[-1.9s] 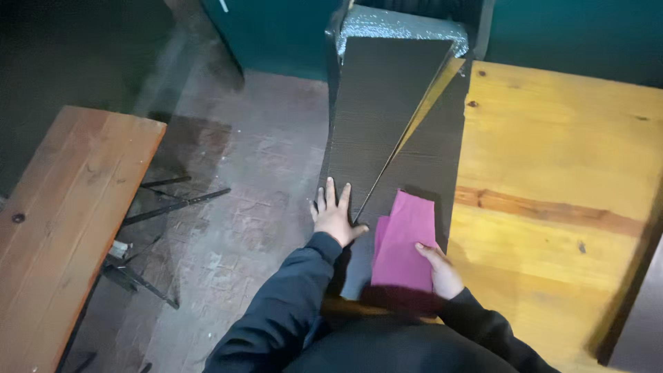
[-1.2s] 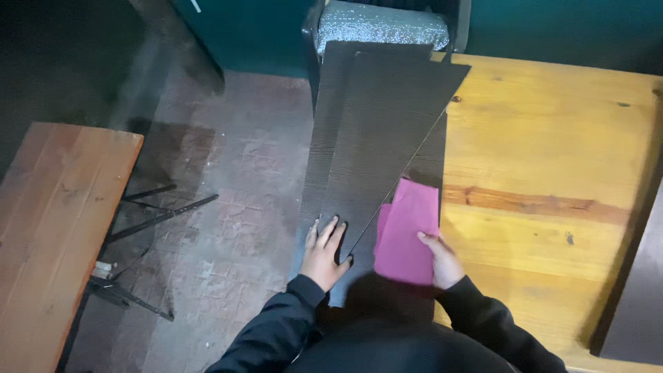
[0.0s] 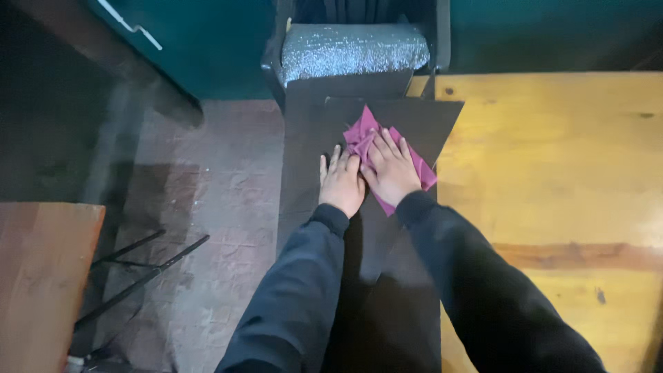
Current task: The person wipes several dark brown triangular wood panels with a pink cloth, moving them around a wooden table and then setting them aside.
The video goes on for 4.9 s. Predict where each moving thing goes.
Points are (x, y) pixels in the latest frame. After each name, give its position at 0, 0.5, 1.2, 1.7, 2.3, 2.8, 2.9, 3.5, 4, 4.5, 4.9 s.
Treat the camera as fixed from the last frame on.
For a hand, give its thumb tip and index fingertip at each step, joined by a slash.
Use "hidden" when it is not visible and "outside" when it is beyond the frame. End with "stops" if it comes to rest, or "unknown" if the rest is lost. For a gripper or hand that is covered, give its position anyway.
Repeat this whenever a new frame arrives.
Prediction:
pink cloth: (385, 157) (407, 131) (423, 127) (418, 131) (428, 119) (430, 114) (432, 113) (423, 121) (401, 131) (389, 132) (403, 145)
left hand: (359, 177)/(359, 160) (372, 180)/(365, 149) (367, 180)/(364, 151) (365, 182)/(361, 150) (365, 182)/(360, 149) (364, 182)/(360, 150) (363, 181)/(359, 150) (365, 179)/(359, 149) (367, 173)/(357, 145) (363, 171)/(348, 139) (358, 168)/(345, 138)
right hand: (362, 167)/(368, 141) (378, 140)/(392, 113) (397, 134)/(408, 107) (396, 141)/(409, 115) (405, 123)/(422, 96) (409, 117)/(428, 91) (410, 114)/(432, 90) (402, 128)/(425, 103) (376, 141)/(392, 113) (364, 143)/(378, 117) (389, 163)/(389, 134)

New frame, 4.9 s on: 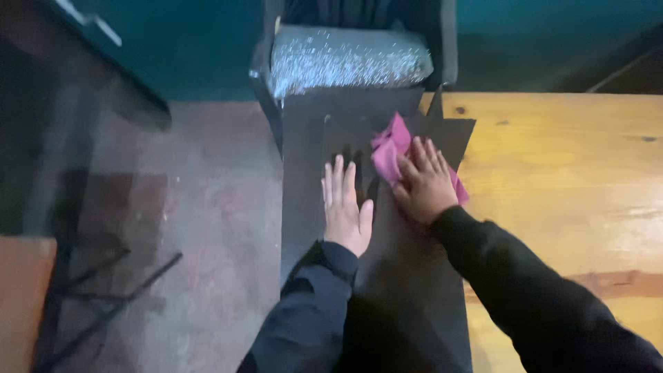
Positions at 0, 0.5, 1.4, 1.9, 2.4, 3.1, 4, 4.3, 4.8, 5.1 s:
pink cloth: (411, 168) (387, 185) (347, 143) (362, 164) (379, 183) (395, 167) (385, 216) (385, 183) (380, 187) (384, 216)
left hand: (369, 199)/(352, 164) (366, 200)/(353, 166) (369, 200)/(364, 173) (365, 198)/(360, 196) (366, 201)/(358, 207) (364, 203)/(362, 212) (345, 263)/(340, 246) (350, 263)/(339, 244) (348, 263)/(338, 245) (342, 263)/(339, 246)
right hand: (395, 186)/(395, 155) (367, 213)/(359, 179) (329, 170)/(329, 135) (348, 182)/(344, 151) (363, 197)/(360, 167) (386, 186)/(379, 158) (377, 241)/(361, 203) (370, 196)/(377, 163) (365, 204)/(370, 165) (367, 236)/(368, 195)

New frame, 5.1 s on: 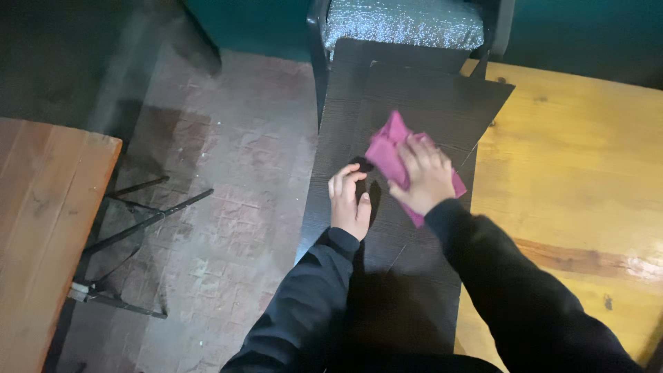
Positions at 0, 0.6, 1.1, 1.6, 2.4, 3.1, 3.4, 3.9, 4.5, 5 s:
pink cloth: (410, 166) (414, 148) (394, 155) (369, 204) (390, 176) (372, 211) (373, 208) (369, 219) (362, 236) (366, 209)
left hand: (365, 195)/(365, 179) (357, 191)/(364, 177) (367, 201)/(371, 197) (370, 282)/(374, 264) (369, 276)/(375, 260) (338, 319)/(347, 299) (339, 319)/(347, 298) (338, 317)/(346, 296) (371, 255)/(361, 225) (379, 233)/(380, 200)
right hand: (390, 182)/(399, 143) (391, 161)/(408, 126) (374, 175)/(382, 137) (355, 227)/(351, 186) (372, 194)/(371, 160) (353, 226)/(359, 189) (363, 230)/(354, 191) (353, 238)/(349, 196) (374, 241)/(378, 211) (390, 277)/(387, 248)

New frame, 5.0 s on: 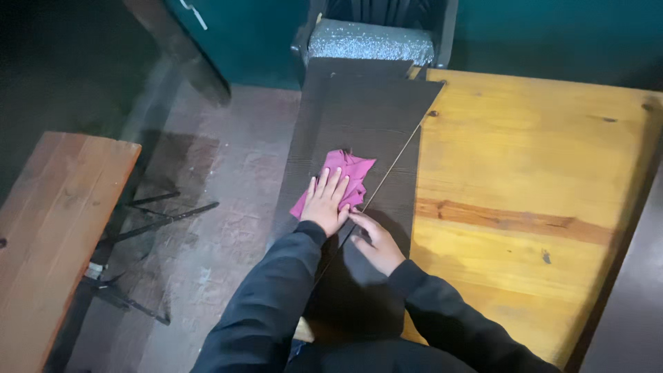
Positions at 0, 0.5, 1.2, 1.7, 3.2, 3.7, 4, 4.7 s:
pink cloth: (336, 186) (326, 215) (331, 215) (338, 209) (319, 295) (331, 320) (324, 332) (431, 322)
left hand: (348, 207)/(347, 178) (345, 237)/(341, 209) (312, 318)/(298, 276) (319, 299)/(308, 255) (267, 312)/(273, 293) (269, 329)/(269, 298) (283, 318)/(292, 290) (402, 304)/(396, 291)
right hand: (353, 236)/(350, 213) (335, 210)/(337, 188) (329, 208)/(333, 180) (320, 216)/(332, 183) (308, 309)/(309, 301) (326, 309)/(315, 299) (337, 317)/(321, 303) (483, 329)/(467, 321)

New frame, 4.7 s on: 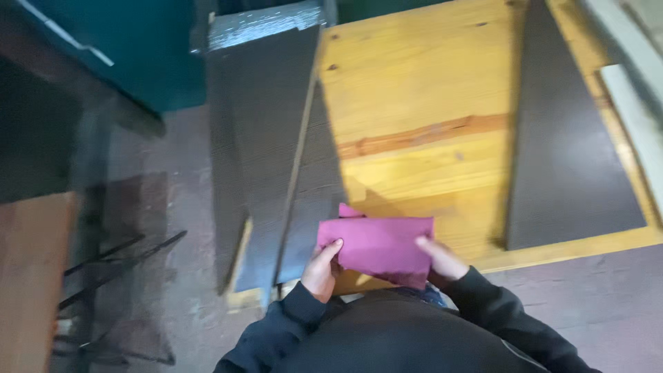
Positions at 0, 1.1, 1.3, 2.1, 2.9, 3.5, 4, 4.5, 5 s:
pink cloth: (377, 246) (644, 200) outside (648, 187) stops
dark brown triangular wood panel: (271, 116) (271, 116) (271, 116) (271, 116) (271, 116) (271, 116) (272, 110) (285, 107) (360, 71)
left hand: (343, 238)/(339, 231) (509, 210)/(509, 207) (506, 208)/(510, 206) (475, 210)/(477, 207) (315, 234)/(320, 227) (284, 267)/(268, 236) (291, 266)/(259, 238) (283, 242)/(286, 245) (337, 224)/(336, 225)
right hand: (417, 233)/(408, 234) outside outside outside (425, 192)/(428, 171) (328, 222)/(323, 218) (295, 178)/(299, 181) (304, 181)/(311, 178) (367, 163)/(379, 167)

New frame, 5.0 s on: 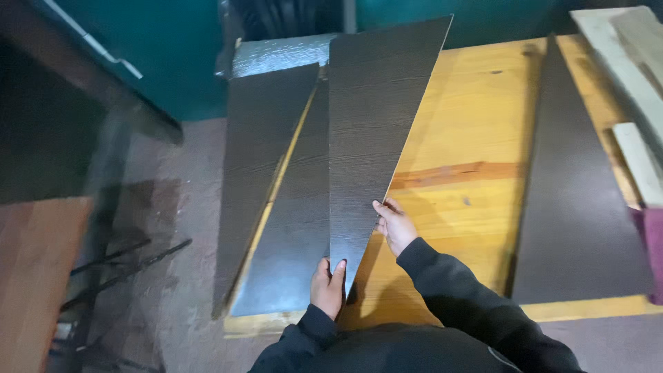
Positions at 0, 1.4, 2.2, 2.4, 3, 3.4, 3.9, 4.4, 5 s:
pink cloth: (652, 247) (652, 247) (652, 247) (652, 247) (652, 247) (642, 254) outside (613, 258) (538, 263)
dark brown triangular wood panel: (375, 114) (506, 121) stops
left hand: (341, 263)/(340, 262) (495, 240)/(469, 241) (490, 224)/(464, 199) (487, 224)/(464, 199) (475, 223)/(455, 199) (472, 223)/(456, 202) (497, 234)/(492, 222) (612, 279)/(587, 260) (532, 263)/(526, 252)
right hand: (375, 203)/(387, 208) (600, 174)/(597, 175) (607, 216)/(616, 204) (608, 219)/(616, 204) (650, 234)/outside (650, 238)/(662, 234) outside (617, 240)/(605, 229) (550, 258)/(522, 248)

